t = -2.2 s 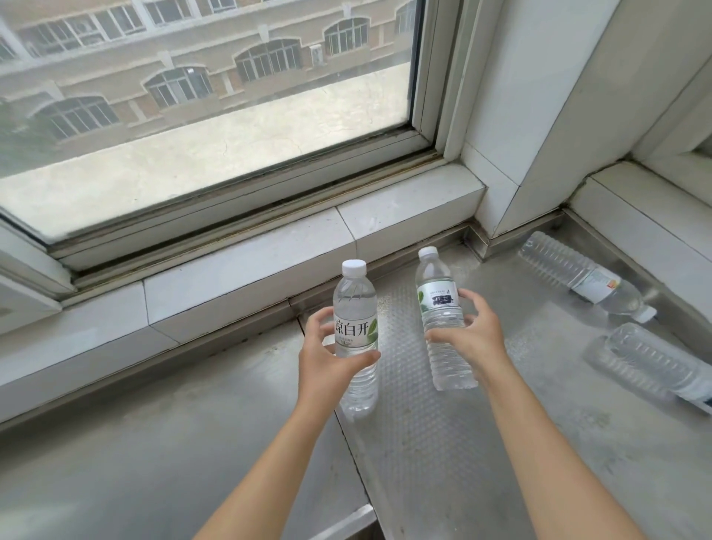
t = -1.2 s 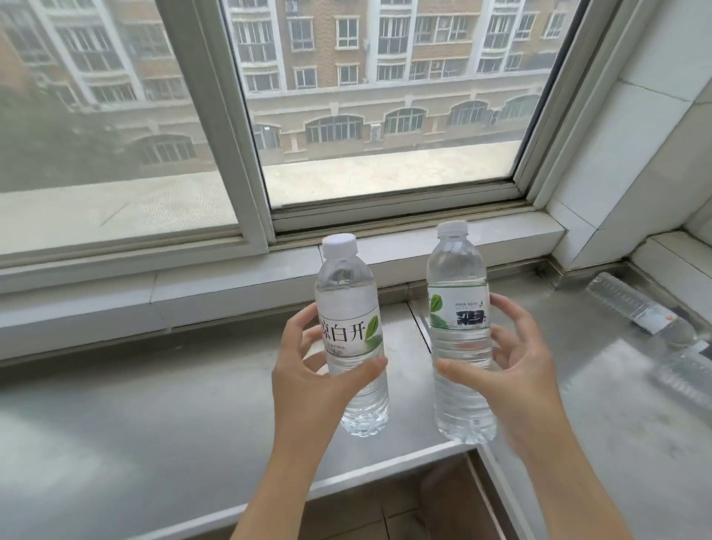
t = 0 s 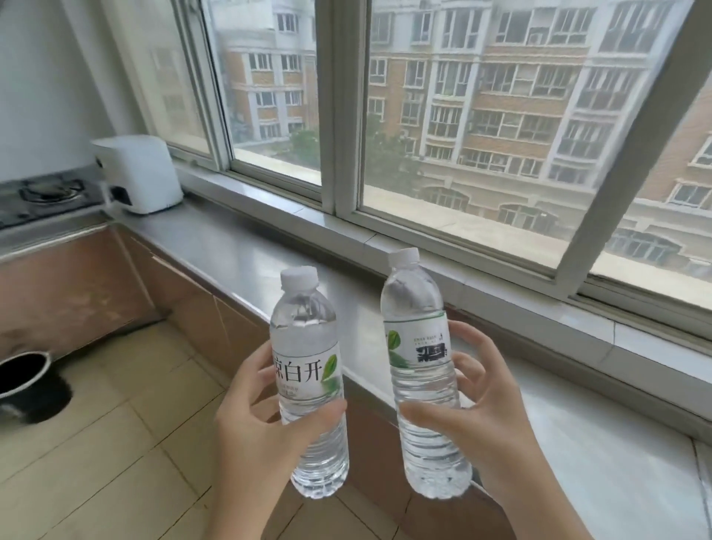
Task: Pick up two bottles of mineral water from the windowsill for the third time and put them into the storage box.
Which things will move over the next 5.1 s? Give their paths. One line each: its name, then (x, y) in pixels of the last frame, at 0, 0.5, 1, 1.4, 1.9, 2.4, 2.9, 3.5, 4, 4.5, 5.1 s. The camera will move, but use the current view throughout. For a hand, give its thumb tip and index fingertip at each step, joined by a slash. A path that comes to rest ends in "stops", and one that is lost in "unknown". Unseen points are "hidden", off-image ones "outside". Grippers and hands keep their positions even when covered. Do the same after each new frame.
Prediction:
clear water bottle with white cap: (309, 382) (28, 353) outside outside outside outside outside outside outside outside outside
clear water bottle with white cap: (423, 375) (135, 324) outside outside outside outside outside outside outside outside outside
left hand: (350, 422)/(296, 347) (40, 365)/outside outside outside outside outside outside unknown
right hand: (405, 422)/(436, 329) (91, 359)/(109, 277) outside outside outside outside outside outside outside outside outside

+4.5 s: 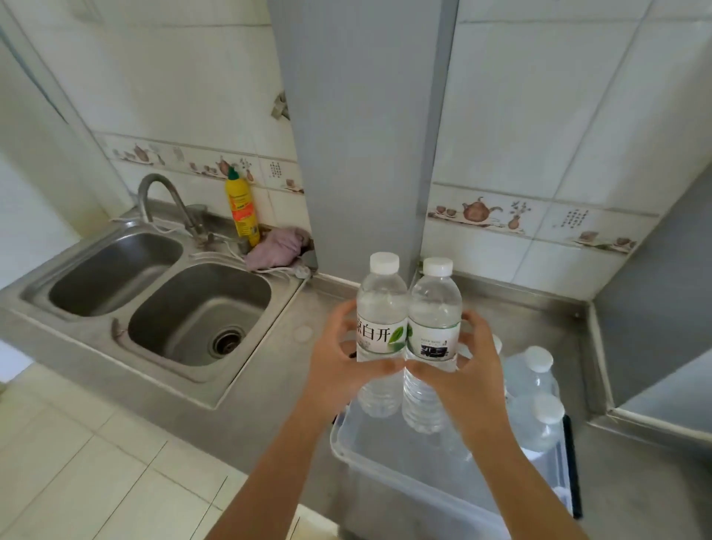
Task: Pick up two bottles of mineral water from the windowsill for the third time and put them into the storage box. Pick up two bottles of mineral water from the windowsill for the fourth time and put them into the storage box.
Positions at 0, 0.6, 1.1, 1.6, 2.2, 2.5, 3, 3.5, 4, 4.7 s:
clear water bottle with white cap: (382, 336) (395, 347) (403, 350) (396, 346) (396, 346) hidden hidden hidden hidden hidden
clear water bottle with white cap: (431, 346) (435, 358) (436, 364) (431, 367) (431, 367) hidden hidden hidden hidden hidden
left hand: (402, 369)/(368, 305) (403, 364)/(392, 316) (410, 364)/(396, 316) (422, 367)/(432, 336) outside unknown
right hand: (403, 362)/(450, 311) (406, 358)/(447, 330) (413, 352)/(450, 329) (443, 392)/(474, 366) outside unknown

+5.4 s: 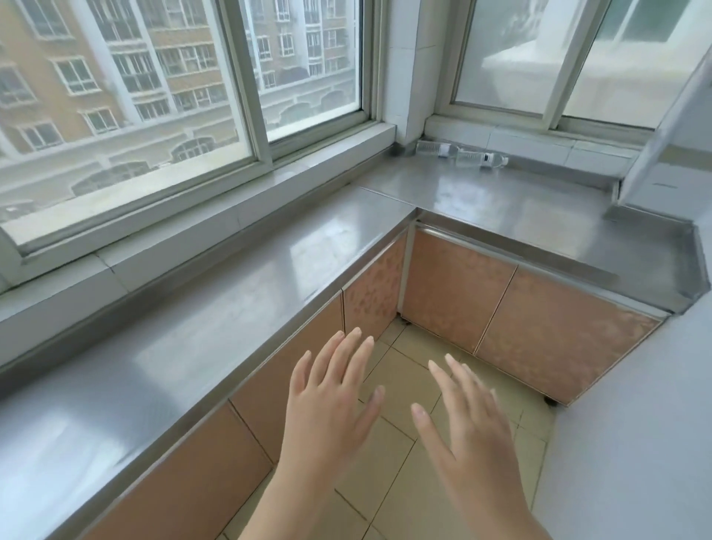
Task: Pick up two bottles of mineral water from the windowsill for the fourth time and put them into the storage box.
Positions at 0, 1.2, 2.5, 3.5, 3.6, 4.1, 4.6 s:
clear water bottle with orange-marked label: (438, 149) (438, 149) (438, 149) (443, 154) (444, 155) (461, 138) (505, 121)
clear water bottle with green-leaf label: (481, 159) (481, 159) (481, 159) (478, 166) (479, 166) (487, 155) (532, 140)
left hand: (377, 386)/(366, 344) (466, 172)/(462, 162) (443, 147)/(443, 136) (446, 157)/(437, 152) (446, 158)/(439, 152) (466, 140)/(458, 135) (509, 129)/(505, 118)
right hand: (421, 405)/(428, 365) (490, 167)/(495, 167) (464, 153)/(469, 145) (468, 161)/(487, 159) (469, 161)/(486, 159) (479, 153)/(494, 148) (517, 142)/(541, 128)

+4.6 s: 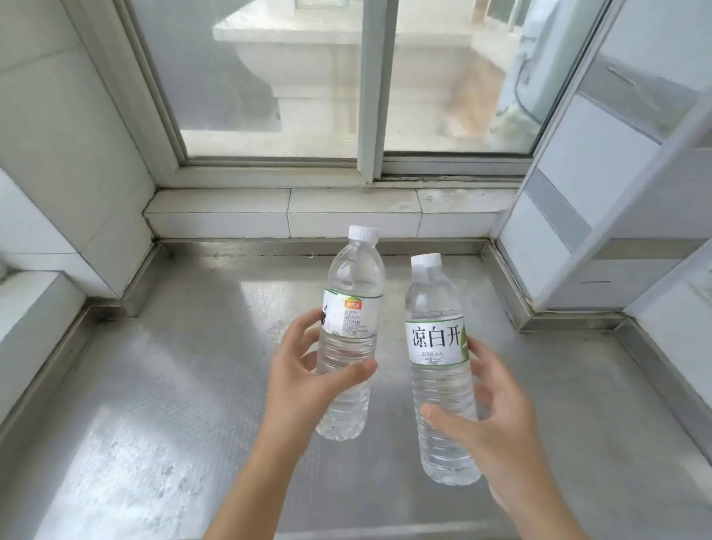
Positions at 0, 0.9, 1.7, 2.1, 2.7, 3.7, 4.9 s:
clear water bottle with orange-marked label: (349, 333) outside hidden hidden hidden hidden hidden
clear water bottle with green-leaf label: (441, 369) outside hidden hidden hidden hidden hidden
left hand: (378, 374)/(339, 311) outside unknown

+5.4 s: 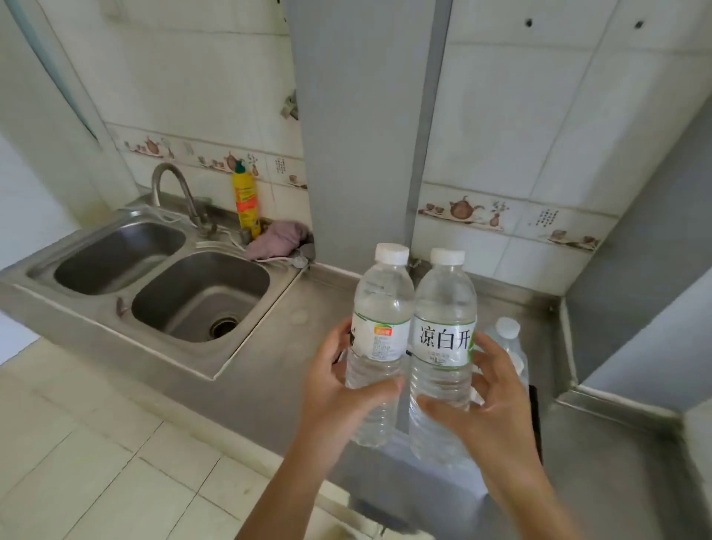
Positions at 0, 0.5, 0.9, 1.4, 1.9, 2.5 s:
clear water bottle with green-leaf label: (442, 356) (418, 357) (410, 371) stops
left hand: (404, 396)/(369, 327) (393, 352)/(383, 309) (383, 373)/(372, 329) (389, 361)/(388, 310) (395, 359)/(394, 314) (380, 363)/(379, 332)
right hand: (416, 408)/(461, 338) (387, 362)/(427, 315) (385, 372)/(411, 338) (386, 361)/(418, 318) (390, 367)/(404, 330) (427, 410)/(426, 382)

